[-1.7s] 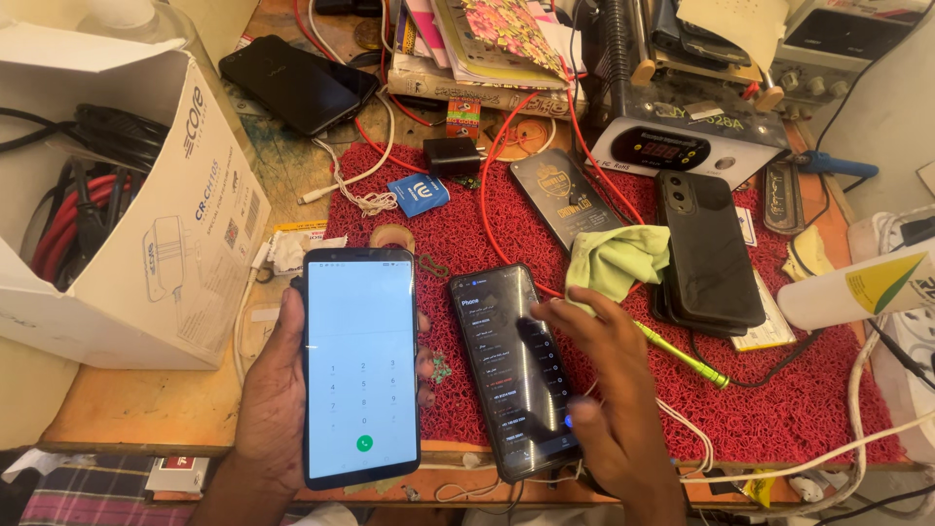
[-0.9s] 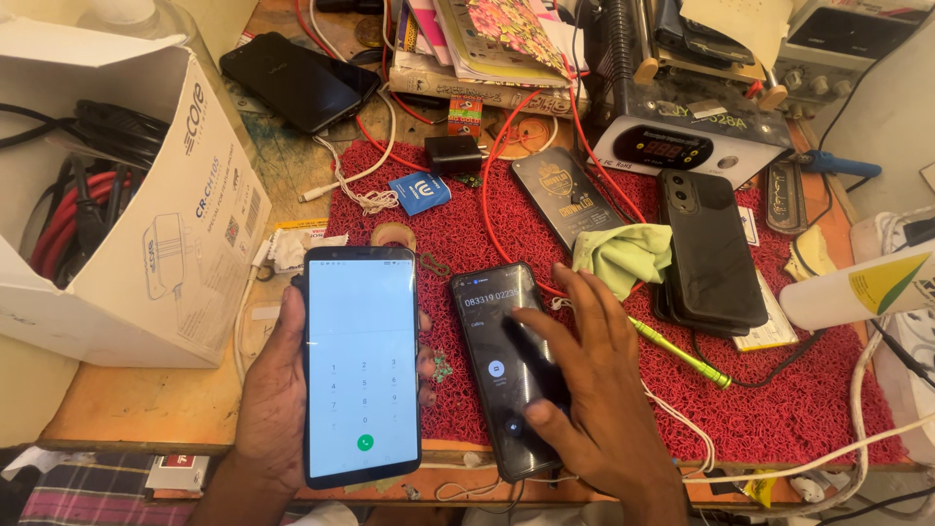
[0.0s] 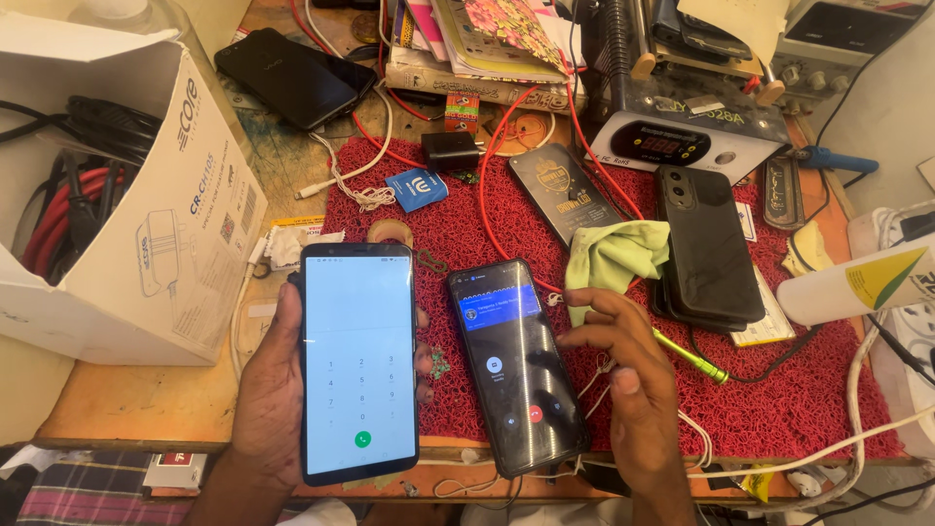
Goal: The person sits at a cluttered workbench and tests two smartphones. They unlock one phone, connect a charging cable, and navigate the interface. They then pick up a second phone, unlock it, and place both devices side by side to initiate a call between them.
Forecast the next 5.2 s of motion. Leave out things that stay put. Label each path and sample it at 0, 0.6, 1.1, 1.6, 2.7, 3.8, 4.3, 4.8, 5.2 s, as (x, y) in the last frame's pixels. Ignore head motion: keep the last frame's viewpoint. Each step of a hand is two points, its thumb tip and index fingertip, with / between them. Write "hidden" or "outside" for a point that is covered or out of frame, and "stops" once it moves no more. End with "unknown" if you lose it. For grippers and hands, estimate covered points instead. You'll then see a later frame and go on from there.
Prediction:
left hand: (282, 284)/(391, 281) (282, 284)/(390, 280) (282, 284)/(391, 282) (283, 285)/(392, 284) (285, 285)/(392, 281) (284, 284)/(392, 284) (293, 291)/(392, 285) (291, 321)/(397, 296) (292, 333)/(402, 304)
right hand: (623, 370)/(562, 345) (606, 399)/(567, 404) (608, 397)/(566, 398) (610, 397)/(568, 396) (609, 397)/(568, 398) (607, 395)/(566, 396) (605, 392)/(568, 394) (599, 395)/(565, 388) (585, 388)/(555, 369)

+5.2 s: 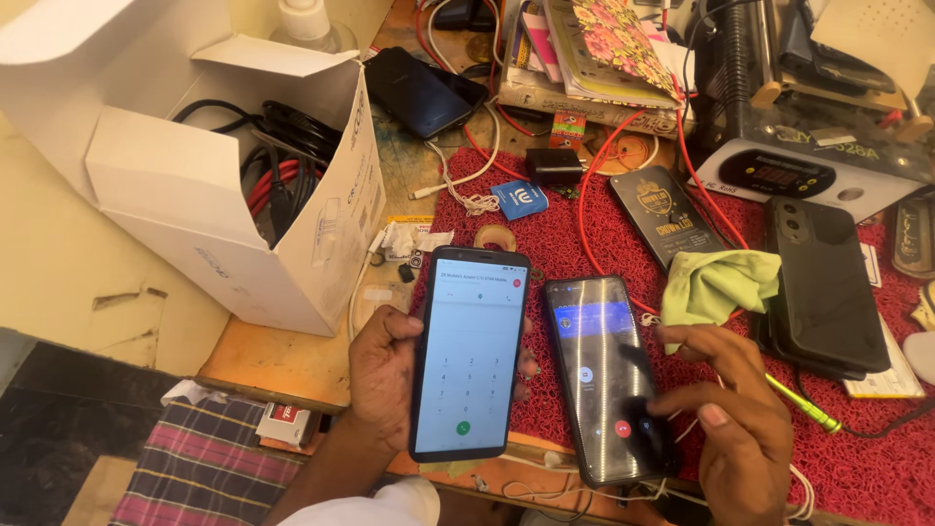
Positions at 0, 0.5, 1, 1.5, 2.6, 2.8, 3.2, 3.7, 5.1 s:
left hand: (413, 318)/(510, 305) (410, 316)/(510, 315) (411, 314)/(506, 312) (405, 312)/(502, 310) (404, 319)/(491, 297) (406, 320)/(489, 297) (406, 320)/(490, 299) (406, 321)/(480, 312) (407, 315)/(480, 306)
right hand: (689, 410)/(653, 388) (465, 497)/(555, 306) (473, 476)/(543, 305) (476, 468)/(530, 302) (478, 462)/(519, 299) (479, 461)/(520, 301) (480, 460)/(516, 304) (473, 460)/(517, 296) (472, 467)/(513, 304)

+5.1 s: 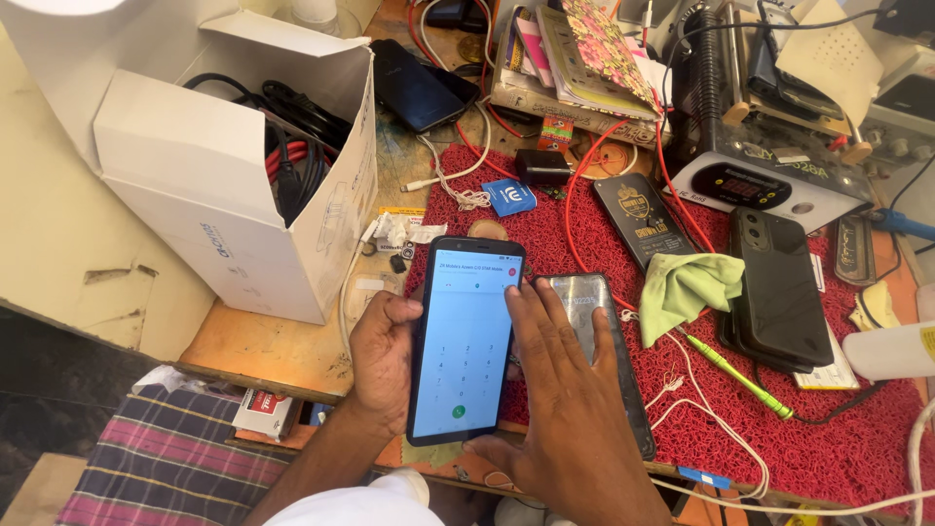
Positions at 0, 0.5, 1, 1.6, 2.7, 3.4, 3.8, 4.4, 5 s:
black smartphone with light blue dialer screen: (465, 340) (464, 342) (460, 342) (459, 343) (470, 345) (460, 347) (478, 320) (480, 323) (472, 336)
left hand: (409, 303)/(481, 297) (411, 301)/(500, 303) (408, 291)/(500, 293) (409, 292)/(500, 294) (417, 288)/(493, 277) (413, 294)/(466, 296) (427, 275)/(502, 270) (429, 271)/(519, 285) (425, 262)/(521, 289)
right hand: (471, 453)/(521, 293) (470, 459)/(530, 294) (455, 434)/(542, 295) (476, 419)/(558, 298) (709, 402)/(677, 388) (662, 366)/(623, 331) (625, 371)/(611, 339) (549, 350)/(540, 298) (561, 376)/(567, 294)

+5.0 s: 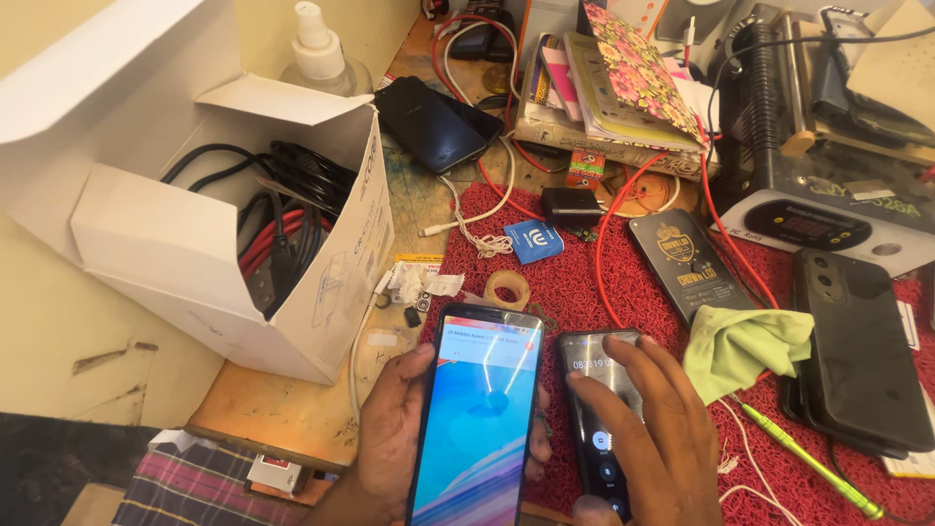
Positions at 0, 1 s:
right hand: (570, 488)/(581, 378) (798, 479)/(735, 421)

